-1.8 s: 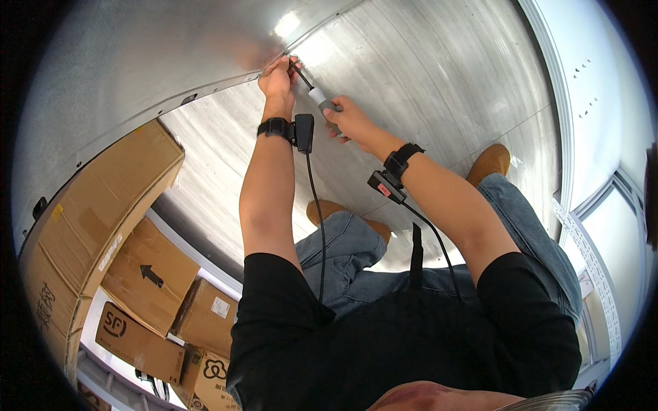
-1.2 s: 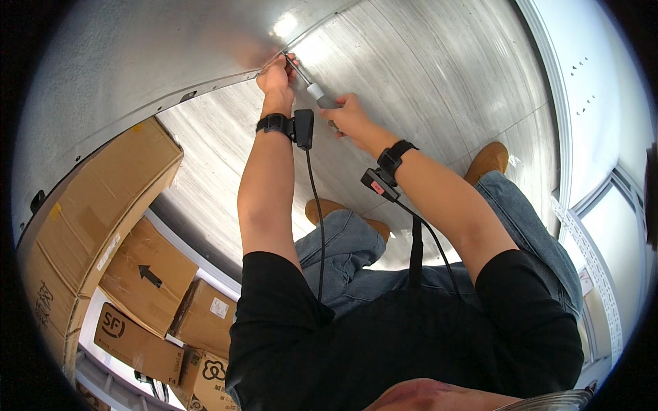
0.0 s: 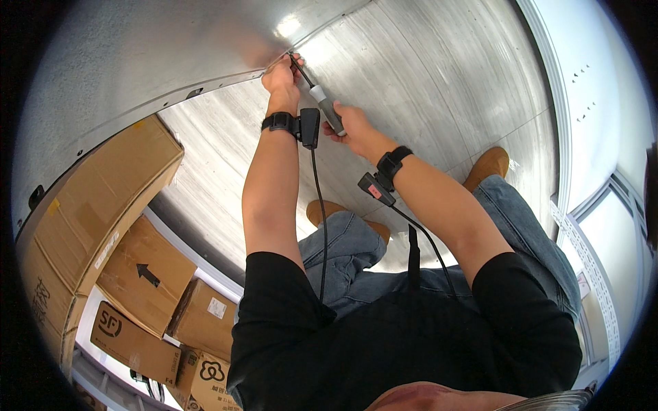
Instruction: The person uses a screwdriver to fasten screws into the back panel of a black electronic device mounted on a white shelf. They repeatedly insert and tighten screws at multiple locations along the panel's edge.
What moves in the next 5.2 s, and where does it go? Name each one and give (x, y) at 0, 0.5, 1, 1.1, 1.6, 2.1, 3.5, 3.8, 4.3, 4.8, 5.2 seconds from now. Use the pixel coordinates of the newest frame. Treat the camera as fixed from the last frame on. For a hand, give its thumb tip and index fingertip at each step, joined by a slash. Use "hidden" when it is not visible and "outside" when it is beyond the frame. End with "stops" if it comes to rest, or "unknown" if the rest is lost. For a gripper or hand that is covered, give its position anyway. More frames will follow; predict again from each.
gray and white screwdriver: (320, 96) (319, 96) (320, 93) (319, 93) (319, 93) (319, 93) (327, 100) (373, 70) (626, 102) (582, 142) (577, 146)
small metal screw: (593, 104) (593, 104) (593, 104) (593, 104) (593, 104) (593, 104) (593, 104) (593, 104) (593, 104) (593, 104) (569, 79)
left hand: (286, 56)/(291, 55) (287, 56)/(290, 54) (287, 57)/(291, 54) (287, 58)/(291, 55) (286, 57)/(291, 54) (288, 56)/(293, 55) (298, 62)/(297, 59) (330, 51)/(331, 49) (565, 48)/(558, 49) (577, 93)/(573, 81) (562, 83)/(562, 75)
right hand: (330, 102)/(328, 117) (330, 102)/(325, 117) (331, 101)/(329, 117) (334, 101)/(330, 119) (328, 104)/(330, 121) (328, 103)/(329, 121) (338, 112)/(338, 122) (388, 79)/(397, 84) unknown

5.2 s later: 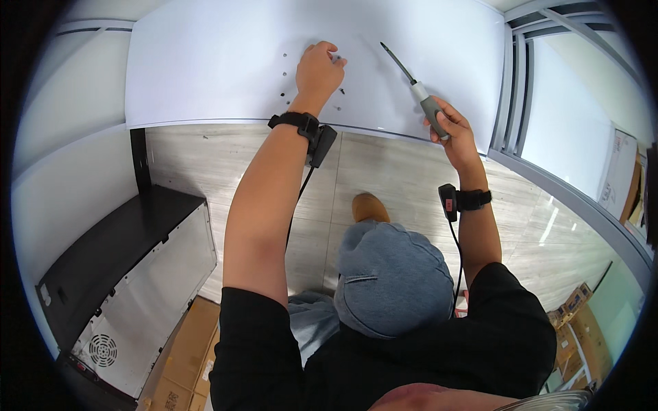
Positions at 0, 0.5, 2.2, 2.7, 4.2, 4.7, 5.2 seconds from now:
gray and white screwdriver: (421, 92) (386, 91) (132, 286) (170, 292) (164, 296) (167, 291) (167, 290)
small metal screw: (332, 55) (307, 58) (132, 285) (147, 281) (127, 277) (127, 284) (126, 287)
left hand: (340, 61)/(333, 52) (296, 56)/(304, 57) (136, 269)/(137, 267) (150, 264)/(154, 264) (134, 265)/(135, 258) (137, 271)/(138, 261) (136, 272)/(140, 265)
right hand: (438, 112)/(428, 100) (414, 106)/(399, 92) (131, 288)/(128, 276) (182, 301)/(173, 284) (183, 312)/(176, 292) (183, 312)/(186, 288) (182, 304)/(196, 301)

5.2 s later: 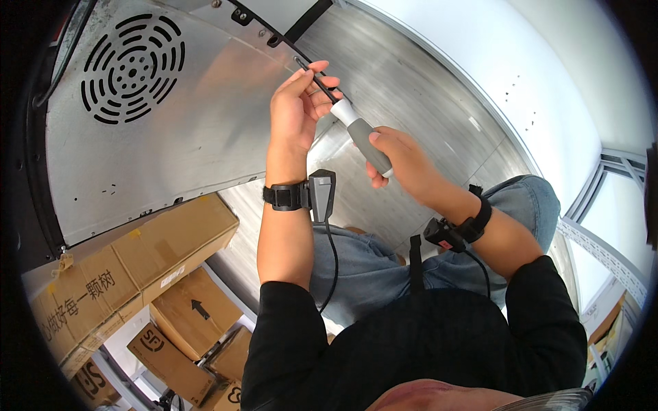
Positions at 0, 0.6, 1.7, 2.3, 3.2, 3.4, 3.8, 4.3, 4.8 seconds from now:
gray and white screwdriver: (345, 113) (346, 111) (346, 109) (347, 107) (371, 103) (395, 103) (531, 120) (564, 142) (547, 116)
small metal screw: (535, 113) (535, 113) (535, 113) (535, 113) (535, 113) (535, 113) (535, 113) (521, 103) (508, 77)
left hand: (307, 68)/(321, 68) (310, 68)/(322, 67) (311, 63)/(316, 58) (306, 62)/(316, 55) (320, 61)/(321, 48) (350, 59)/(350, 48) (503, 81)/(498, 70) (519, 108)/(515, 102) (499, 76)/(503, 79)
right hand: (370, 137)/(364, 153) (372, 131)/(360, 148) (365, 137)/(367, 151) (370, 130)/(368, 152) (393, 128)/(391, 147) (416, 132)/(410, 144) (535, 142)/(531, 137) (568, 157)/(569, 155) (554, 139)/(552, 125)

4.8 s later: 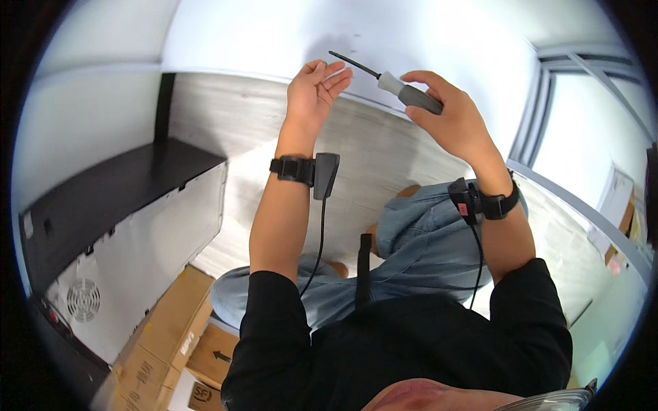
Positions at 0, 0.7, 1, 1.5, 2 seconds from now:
gray and white screwdriver: (391, 84) (220, 187) (207, 201) (217, 207) (216, 207)
small metal screw: (323, 63) (187, 182) (179, 194) (193, 192) (180, 185)
left hand: (319, 64)/(327, 63) (188, 179)/(190, 177) (179, 192)/(183, 189) (192, 188)/(196, 183) (180, 185)/(182, 177)
right hand: (414, 111)/(409, 88) (239, 197)/(229, 176) (226, 209)/(216, 190) (234, 218)/(234, 199) (230, 218)/(232, 205)

